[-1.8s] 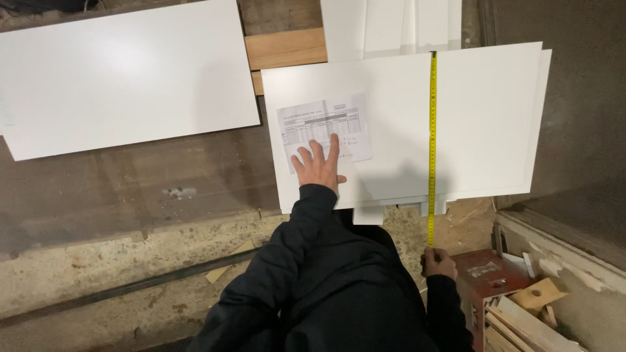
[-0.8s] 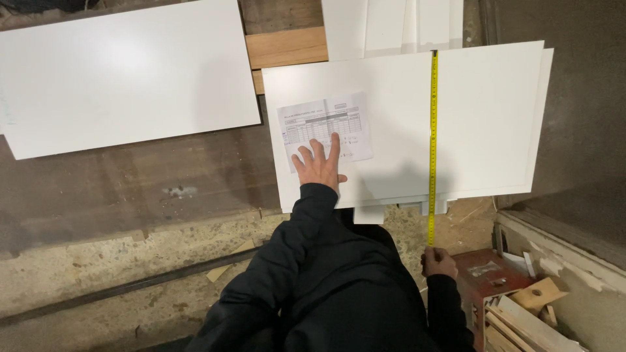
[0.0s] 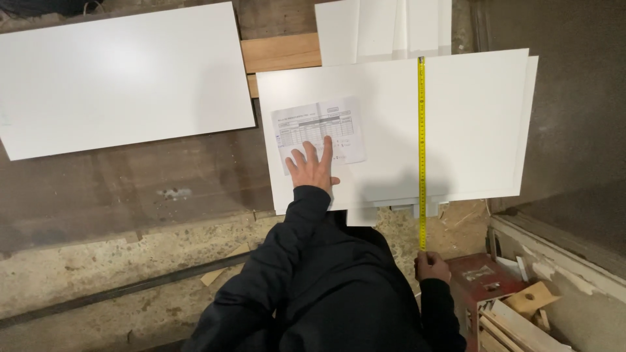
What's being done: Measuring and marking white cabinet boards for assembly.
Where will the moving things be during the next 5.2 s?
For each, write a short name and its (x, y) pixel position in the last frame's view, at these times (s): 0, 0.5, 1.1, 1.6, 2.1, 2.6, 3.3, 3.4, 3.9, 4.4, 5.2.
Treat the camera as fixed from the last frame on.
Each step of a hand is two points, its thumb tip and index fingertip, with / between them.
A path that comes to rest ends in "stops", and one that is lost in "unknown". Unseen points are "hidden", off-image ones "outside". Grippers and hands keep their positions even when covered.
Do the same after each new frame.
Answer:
yellow tape measure: (424, 259) (441, 257) (506, 182) (480, 178) (542, 171) (567, 168) (584, 172) (584, 172) (590, 170) stops
left hand: (335, 182)/(327, 138) (336, 185)/(326, 142) (278, 182)/(279, 183) (269, 185)/(260, 187) (273, 184)/(267, 188) (270, 186)/(262, 185) (266, 188)/(252, 190) (265, 189)/(251, 191) (259, 192)/(246, 192) stops
right hand: (421, 252)/(419, 258) (442, 251)/(438, 256) (496, 186)/(498, 181) (471, 182)/(475, 181) (522, 173)/(528, 171) (554, 169)/(563, 169) (573, 169)/(580, 168) (573, 168)/(581, 167) (577, 166)/(589, 165) stops

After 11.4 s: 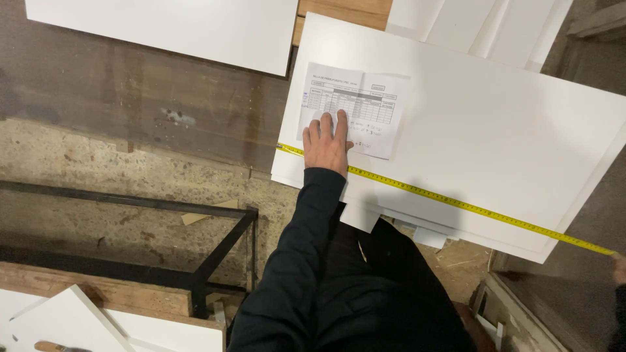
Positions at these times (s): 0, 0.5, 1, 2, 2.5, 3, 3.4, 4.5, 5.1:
yellow tape measure: hidden hidden hidden (616, 250) (620, 251) (622, 250) outside outside outside
left hand: (348, 143)/(340, 111) (347, 144)/(340, 111) (345, 140)/(338, 108) (342, 136)/(335, 106) (341, 137)/(335, 105) (342, 138)/(336, 106) (341, 137)/(337, 109) (244, 134)/(240, 132) (245, 136)/(245, 137)

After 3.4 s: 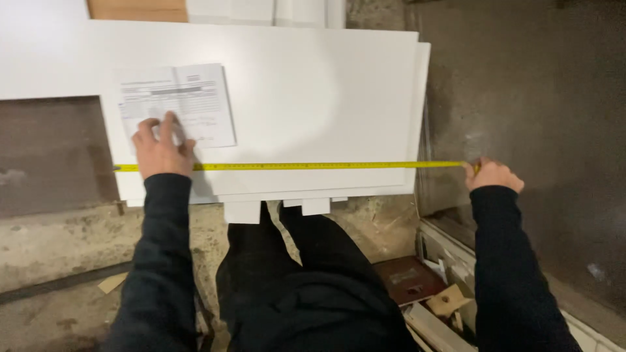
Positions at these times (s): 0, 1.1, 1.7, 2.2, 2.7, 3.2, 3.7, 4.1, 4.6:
yellow tape measure: (476, 168) (477, 169) (473, 176) (337, 220) (380, 153) (373, 176) (368, 196) (358, 201) (383, 188)
white cabinet board: (260, 110) (260, 110) (260, 110) (260, 110) (277, 115) (269, 117) (258, 120) (258, 115) (279, 112)
left hand: (190, 143)/(169, 117) (95, 172)/(90, 173) (90, 175)/(93, 176) (291, 221)/(293, 211) (109, 103)/(86, 78) (119, 45)/(102, 20) (114, 106)/(103, 97) (126, 153)/(117, 154) (123, 149)/(112, 158)
right hand: (466, 166)/(481, 169) (467, 165)/(482, 166) (461, 178)/(475, 177) (322, 225)/(332, 205) (366, 150)/(378, 138) (373, 169)/(408, 163) (379, 176)/(374, 178) (366, 180)/(386, 176) (378, 166)/(405, 163)

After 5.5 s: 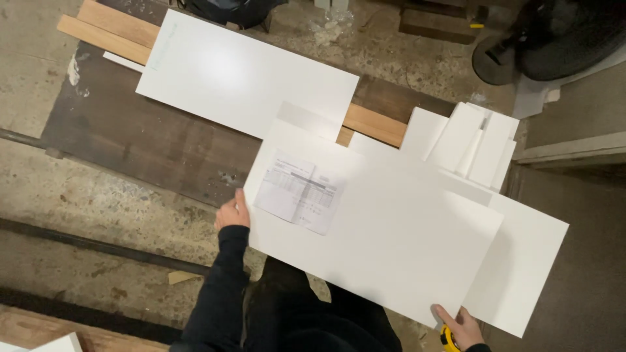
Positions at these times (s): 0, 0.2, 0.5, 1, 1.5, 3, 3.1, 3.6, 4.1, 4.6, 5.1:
yellow tape measure: (449, 339) (407, 298) (318, 220) (310, 192) (263, 129) hidden hidden hidden hidden hidden hidden
white cabinet board: (367, 219) (310, 181) (229, 111) (223, 77) outside stops
printed paper sheet: (300, 192) (300, 192) (300, 192) (300, 192) (168, 76) hidden hidden hidden hidden hidden hidden
left hand: (241, 190)/(239, 199) (184, 151)/(188, 162) (103, 86)/(110, 102) (141, 85)/(131, 90) (190, 100)/(180, 72) outside outside outside outside outside outside
right hand: (441, 306)/(447, 305) (398, 263)/(408, 271) (306, 189)/(339, 198) (297, 166)/(329, 175) (267, 109)/(283, 120) outside outside outside outside outside outside

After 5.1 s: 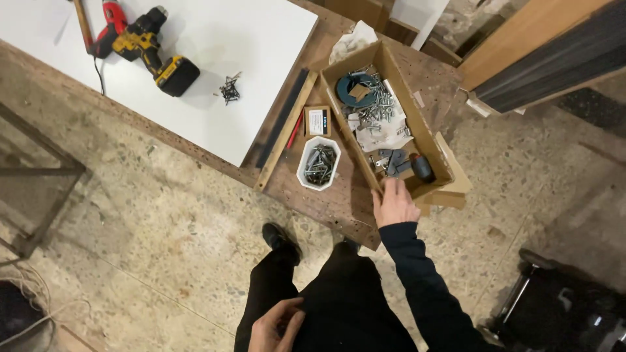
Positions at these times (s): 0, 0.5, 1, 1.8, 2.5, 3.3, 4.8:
open cardboard box of hardware: (384, 122) (380, 138) (385, 131) stops
stained white rag: (384, 132) (384, 132) (385, 110) (370, 168) hidden hidden outside
left hand: (298, 312)/(298, 298) (315, 310)/(313, 295) (312, 313)/(310, 298) (294, 309)/(291, 297) (136, 317)/(139, 302) outside outside
right hand: (371, 193)/(382, 187) (372, 175)/(383, 152) (400, 115)/(406, 106) (360, 179)/(364, 163) (212, 213)/(214, 195) outside outside

